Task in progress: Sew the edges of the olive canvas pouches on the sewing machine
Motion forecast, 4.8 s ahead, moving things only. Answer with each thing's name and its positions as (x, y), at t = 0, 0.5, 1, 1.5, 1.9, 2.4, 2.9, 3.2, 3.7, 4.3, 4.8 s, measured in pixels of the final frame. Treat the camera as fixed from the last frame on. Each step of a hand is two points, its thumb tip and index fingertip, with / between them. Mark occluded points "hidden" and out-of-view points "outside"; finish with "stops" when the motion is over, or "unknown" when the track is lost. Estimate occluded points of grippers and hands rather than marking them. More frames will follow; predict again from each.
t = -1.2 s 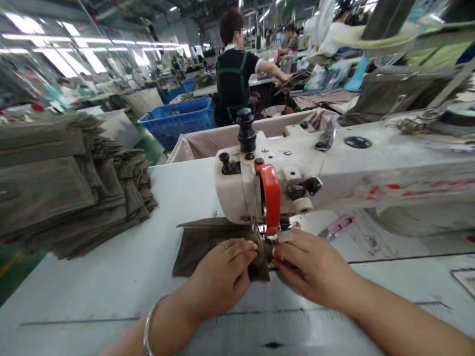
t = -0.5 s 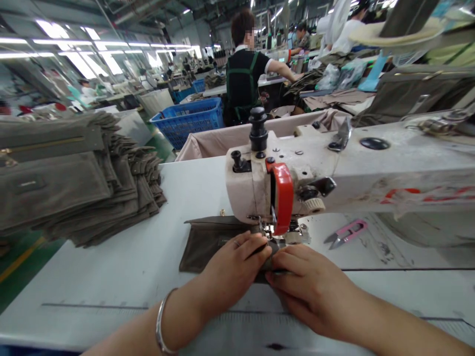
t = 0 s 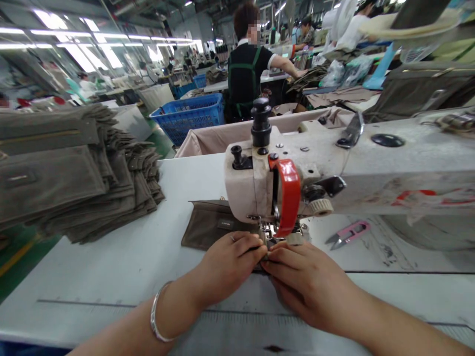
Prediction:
olive canvas pouch: (221, 229) (223, 230) (221, 229) (222, 229) (223, 229) (221, 216) (219, 209) (217, 216) (216, 271) (239, 294) (241, 292)
left hand: (260, 258)/(270, 250) (261, 262)/(268, 260) (262, 261)/(268, 261) (260, 256)/(271, 255) (261, 262)/(270, 260) (259, 251)/(266, 248) (254, 230)/(260, 232) (255, 234)/(261, 235) (248, 242)/(259, 232) (218, 259)/(213, 241) outside
right hand: (280, 282)/(267, 277) (286, 277)/(278, 281) (288, 269)/(265, 257) (284, 271)/(269, 270) (288, 269)/(266, 257) (283, 261)/(264, 244) (282, 260)/(265, 246) (283, 259)/(266, 247) (283, 261)/(266, 250) (264, 273)/(266, 267) outside

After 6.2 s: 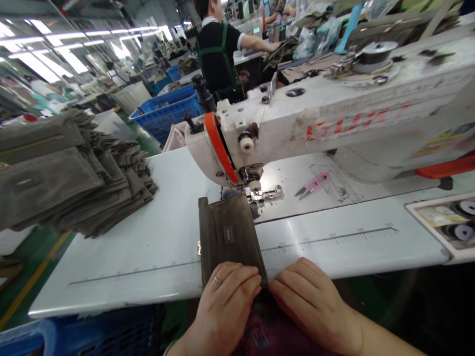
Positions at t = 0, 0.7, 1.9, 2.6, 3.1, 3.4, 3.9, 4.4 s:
olive canvas pouch: (231, 242) (228, 241) (223, 206) (215, 183) (212, 179) (203, 191) (219, 227) (218, 226)
left hand: (255, 287)/(266, 282) (259, 284)/(261, 277) (242, 241)/(251, 236) (242, 207)/(247, 205) (237, 200)/(244, 199) (237, 206)/(241, 202) (231, 219)/(241, 203) (244, 251)/(253, 213)
right hand: (280, 294)/(269, 289) (274, 292)/(263, 286) (256, 237)/(247, 234) (258, 212)/(246, 203) (257, 208)/(247, 204) (258, 210)/(249, 207) (258, 217)/(246, 214) (259, 224)/(255, 226)

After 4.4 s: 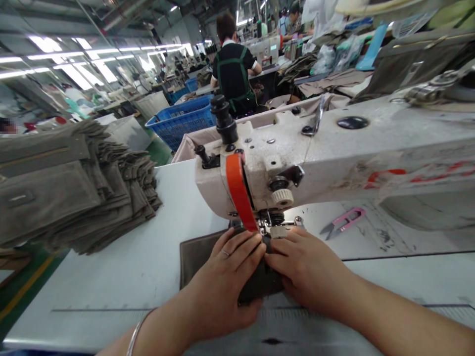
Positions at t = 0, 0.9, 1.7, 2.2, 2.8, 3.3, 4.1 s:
olive canvas pouch: (224, 262) (215, 240) (213, 218) (214, 227) (215, 227) (215, 217) (215, 216)
left hand: (254, 300)/(268, 250) (254, 275)/(264, 260) (249, 250)/(250, 235) (257, 250)/(261, 246) (257, 247)/(261, 246) (255, 231)/(259, 235) (255, 230)/(256, 232)
right hand: (273, 265)/(268, 266) (276, 254)/(259, 244) (282, 231)/(287, 237) (272, 251)/(259, 246) (268, 248)/(259, 244) (273, 236)/(268, 238) (271, 234)/(266, 233)

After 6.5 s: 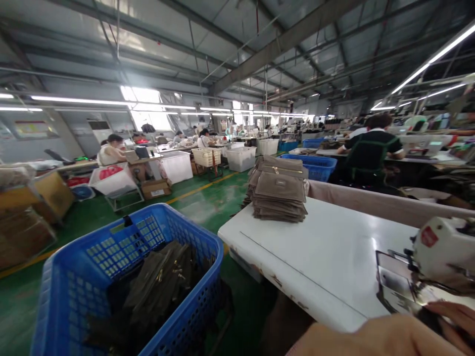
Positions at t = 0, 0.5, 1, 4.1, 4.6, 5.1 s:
olive canvas pouch: (281, 181) (280, 180) (289, 160) (342, 268) (375, 320) outside

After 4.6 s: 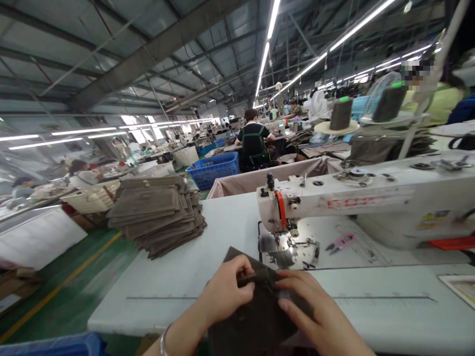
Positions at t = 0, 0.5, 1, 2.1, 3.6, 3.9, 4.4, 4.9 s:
olive canvas pouch: (249, 307) (280, 347) (285, 355) (253, 254) stops
left hand: (250, 283)/(253, 276) (272, 326)/(273, 308) (273, 324)/(272, 310) (272, 232)/(271, 228) (278, 253)/(285, 248) (278, 253)/(284, 247) (274, 266)/(284, 255) (280, 263)/(291, 257)
right hand: (286, 299)/(280, 290) (295, 328)/(292, 335) (301, 334)/(308, 345) (281, 260)/(280, 263) (290, 265)/(281, 265) (292, 264)/(280, 263) (301, 247)/(297, 245) (298, 279)/(289, 280)

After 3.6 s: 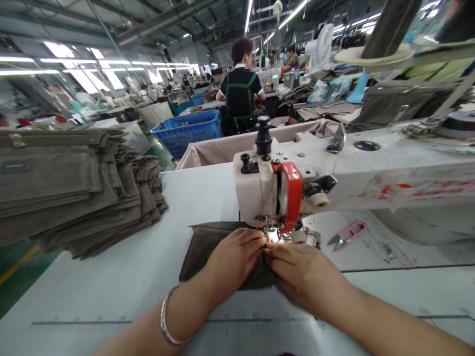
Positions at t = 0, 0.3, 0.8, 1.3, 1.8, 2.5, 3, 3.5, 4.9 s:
olive canvas pouch: (224, 253) (224, 252) (226, 252) (225, 252) (224, 238) (226, 239) (224, 230) (222, 214) (238, 301)
left hand: (262, 250)/(271, 243) (262, 251)/(271, 242) (256, 271)/(270, 254) (264, 266)/(281, 257) (268, 263)/(276, 253) (268, 269)/(277, 268) (265, 263)/(272, 261) (261, 236)/(265, 236) (218, 270)/(204, 270)
right hand: (277, 268)/(265, 267) (281, 269)/(265, 266) (293, 241)/(289, 238) (289, 292)/(276, 294) (286, 280)/(271, 281) (295, 273)/(278, 275) (290, 269)/(268, 261) (285, 259)/(268, 248) (279, 268)/(271, 269)

